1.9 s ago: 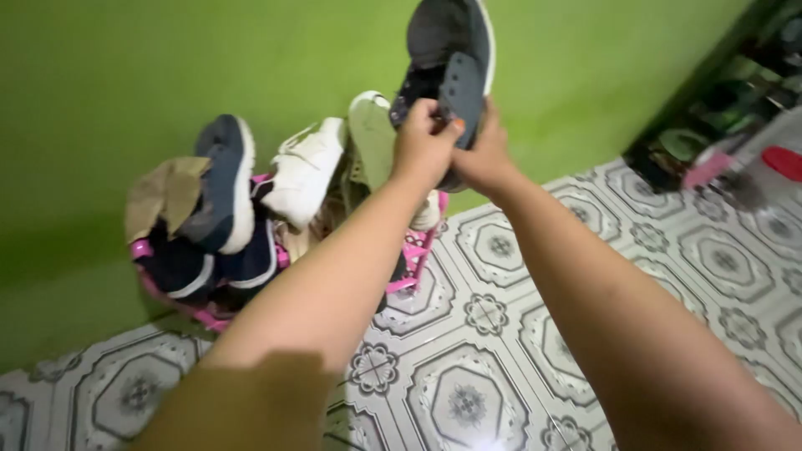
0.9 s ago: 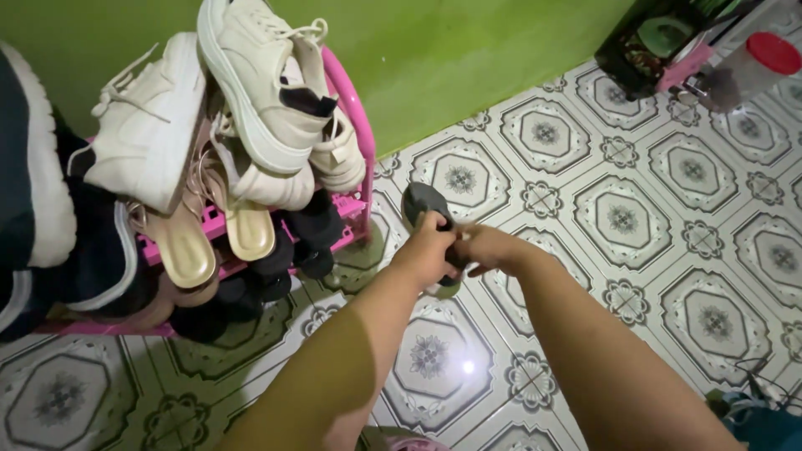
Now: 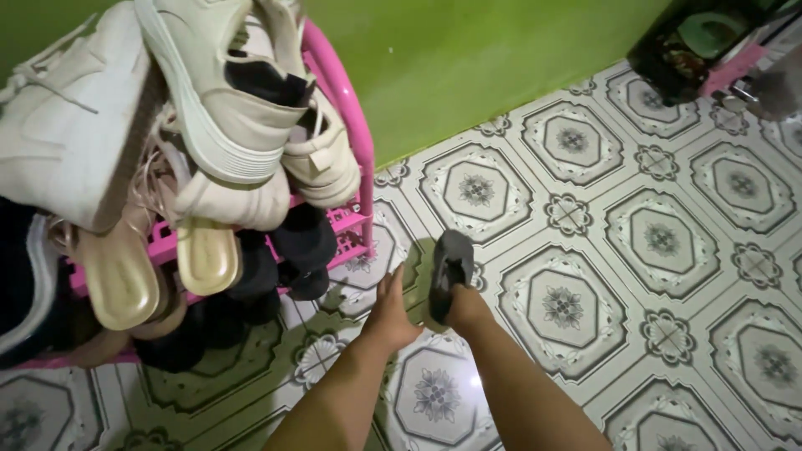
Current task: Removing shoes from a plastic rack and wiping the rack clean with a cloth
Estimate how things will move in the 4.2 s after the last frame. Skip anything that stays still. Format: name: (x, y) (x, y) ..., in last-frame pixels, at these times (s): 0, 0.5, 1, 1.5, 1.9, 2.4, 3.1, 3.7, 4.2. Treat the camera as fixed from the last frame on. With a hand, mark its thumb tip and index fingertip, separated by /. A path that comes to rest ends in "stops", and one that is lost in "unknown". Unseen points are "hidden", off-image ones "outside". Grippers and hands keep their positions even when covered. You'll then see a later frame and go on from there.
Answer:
grey sneaker with white sole: outside outside outside outside outside hidden (533, 212) (501, 240) (598, 390)
left hand: (426, 327)/(400, 262) (403, 304)/(370, 213) outside outside outside outside (543, 215)/(511, 199) (497, 250)/(467, 235) (436, 142)/(437, 155)
right hand: (445, 310)/(451, 297) (412, 232)/(465, 182) (119, 111)/(130, 12) (50, 272)/(16, 193) outside (168, 6)/outside (517, 215)/(536, 202) (477, 252)/(508, 233) (415, 86)/(473, 58)

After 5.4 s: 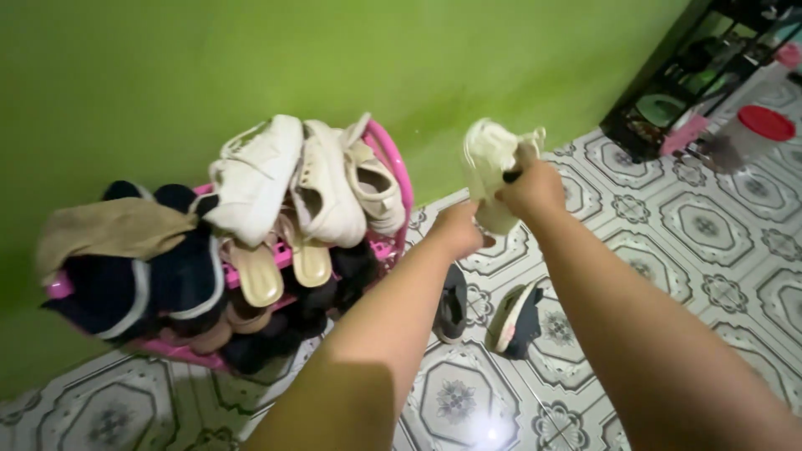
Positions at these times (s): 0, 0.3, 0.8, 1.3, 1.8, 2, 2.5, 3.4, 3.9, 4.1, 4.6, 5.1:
white sneaker with black heel tab: (495, 173) (503, 245) (494, 339) stops
white sneaker with black heel tab: (254, 178) (254, 178) (254, 178) (254, 178) (242, 160) (244, 160) (241, 167) (492, 243) (382, 263) stops
cream lace-up sneaker: (326, 185) (326, 185) (326, 185) (326, 185) (326, 185) (326, 185) (326, 185) (326, 185) (326, 185) (302, 180) (284, 196) (393, 159)
left hand: (494, 246)/(491, 208) (492, 275)/(489, 235) (482, 242)/(462, 201) (278, 229)/(269, 210) (190, 249)/(164, 217) (197, 230)/(173, 213) (282, 221)/(222, 176) (466, 250)/(436, 221) (353, 268)/(339, 270) (319, 270)/(305, 269) (304, 247)/(280, 205) (431, 198)/(398, 159)
right hand: (497, 197)/(515, 152) (508, 249)/(522, 227) (475, 193)/(505, 178) (276, 207)/(290, 174) (235, 248)/(212, 171) (244, 243)/(209, 180) (290, 189)/(280, 160) (505, 235)/(513, 212) (346, 229)/(350, 198) (314, 257)/(287, 222) (313, 183)/(309, 177) (416, 137)/(419, 126)

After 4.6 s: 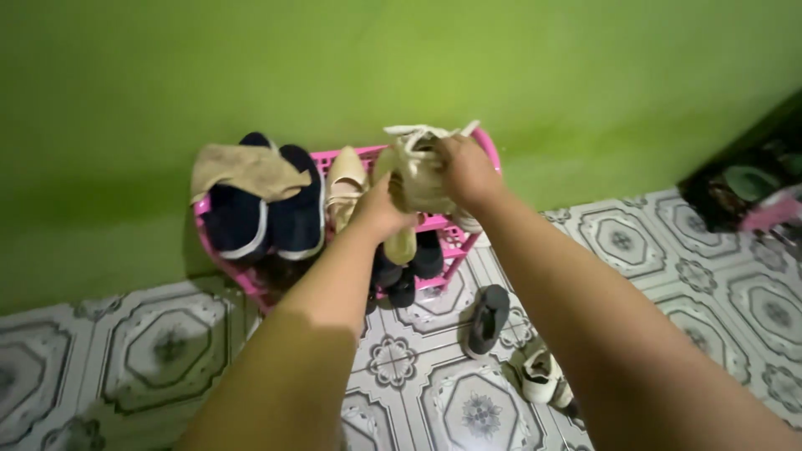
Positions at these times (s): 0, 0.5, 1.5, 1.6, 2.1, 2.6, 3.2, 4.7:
cream lace-up sneaker: (424, 169) (528, 155) (545, 289) (520, 350) stops
cream lace-up sneaker: (481, 168) (481, 168) (481, 168) (481, 168) (481, 168) (481, 168) (464, 173) (587, 345)
left hand: (423, 220)/(407, 178) (560, 200)/(531, 160) (538, 245)/(510, 217) (537, 249)/(512, 215) (515, 222)/(494, 190) (362, 215)/(340, 191) (414, 218)/(394, 195) (593, 269)/(542, 222)
right hand: (442, 165)/(439, 160) (552, 143)/(557, 133) (575, 253)/(589, 232) (568, 240)/(584, 216) (510, 181)/(526, 161) (389, 216)/(388, 180) (490, 199)/(490, 196) (614, 281)/(647, 249)

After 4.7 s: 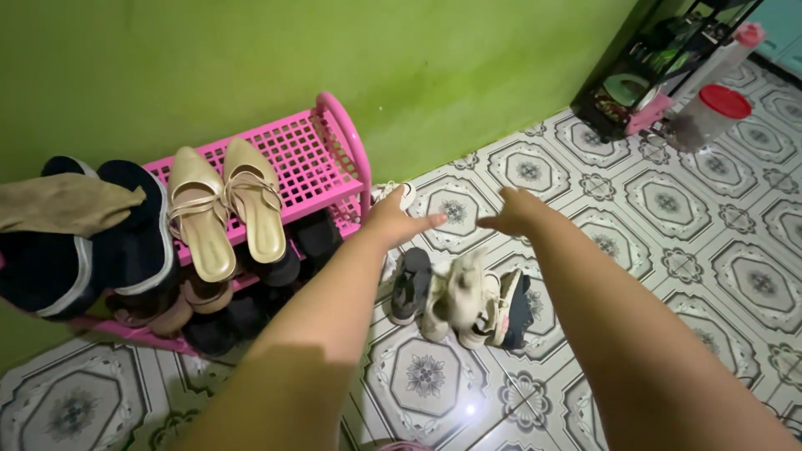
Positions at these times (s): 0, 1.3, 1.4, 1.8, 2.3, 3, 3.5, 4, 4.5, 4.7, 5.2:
beige pointed mule: (254, 198) (254, 198) (246, 193) (266, 186) (323, 140) (415, 118) (443, 130) (489, 223) (487, 256) (475, 267) (465, 273)
beige pointed mule: (200, 212) (200, 212) (200, 212) (200, 212) (195, 206) (203, 206) (331, 129) (442, 193) (432, 248) (430, 264) (425, 270)
left hand: (444, 221)/(399, 186) (181, 259)/(100, 216) (182, 266)/(99, 218) (221, 266)/(162, 229) (272, 256)/(227, 253) (244, 258)/(185, 255) (363, 181)/(317, 190) (451, 232)/(412, 221) (442, 281)/(413, 272) (436, 291)/(417, 261) (431, 304)/(414, 282)
right hand: (476, 226)/(502, 187) (256, 269)/(258, 184) (261, 272)/(267, 190) (295, 243)/(315, 171) (360, 159)/(382, 126) (440, 142)/(470, 124) (465, 153)/(493, 140) (497, 222)/(522, 221) (485, 262)/(498, 261) (472, 286)/(489, 280) (461, 293)/(470, 289)

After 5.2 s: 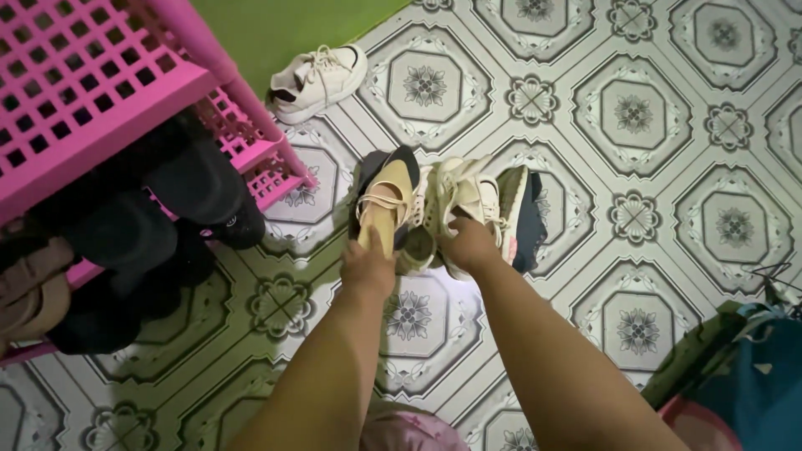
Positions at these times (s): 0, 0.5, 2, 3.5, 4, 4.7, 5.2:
beige pointed mule: (383, 207) (391, 260) stops
left hand: (397, 253)/(369, 223) (353, 225)/(264, 186) outside outside outside outside outside
right hand: (438, 237)/(452, 225) (387, 196)/(431, 176) outside outside outside outside outside

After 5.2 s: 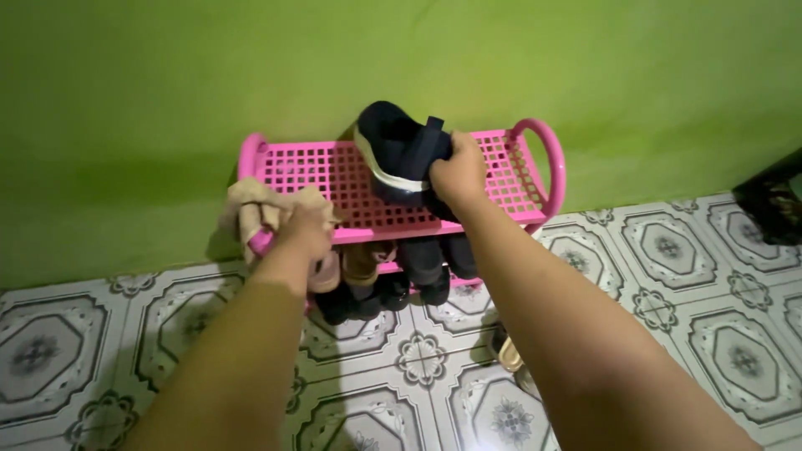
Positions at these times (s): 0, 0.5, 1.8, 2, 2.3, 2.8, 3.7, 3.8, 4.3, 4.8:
navy slip-on shoe: (441, 182) (458, 178) (618, 306) (578, 351) stops
navy slip-on shoe: (399, 153) (414, 183) (439, 208) (439, 208) (439, 208) (439, 208) (437, 209) (452, 226) (584, 269) (642, 326)
left hand: (333, 230)/(316, 214) (428, 252)/(416, 197) (615, 340)/(591, 307) (599, 333)/(587, 309) (582, 316)/(566, 287) (444, 186)/(415, 157) (454, 208)/(416, 218) (477, 215)/(461, 232) (609, 273)/(595, 294) (635, 305)/(615, 306)
right hand: (443, 161)/(443, 142) (464, 215)/(464, 174) (633, 288)/(631, 288) (607, 315)/(610, 316) (595, 290)/(601, 295) (468, 201)/(507, 164) (472, 265)/(468, 245) (505, 272)/(501, 261) (655, 304)/(650, 291) (694, 343)/(687, 332)

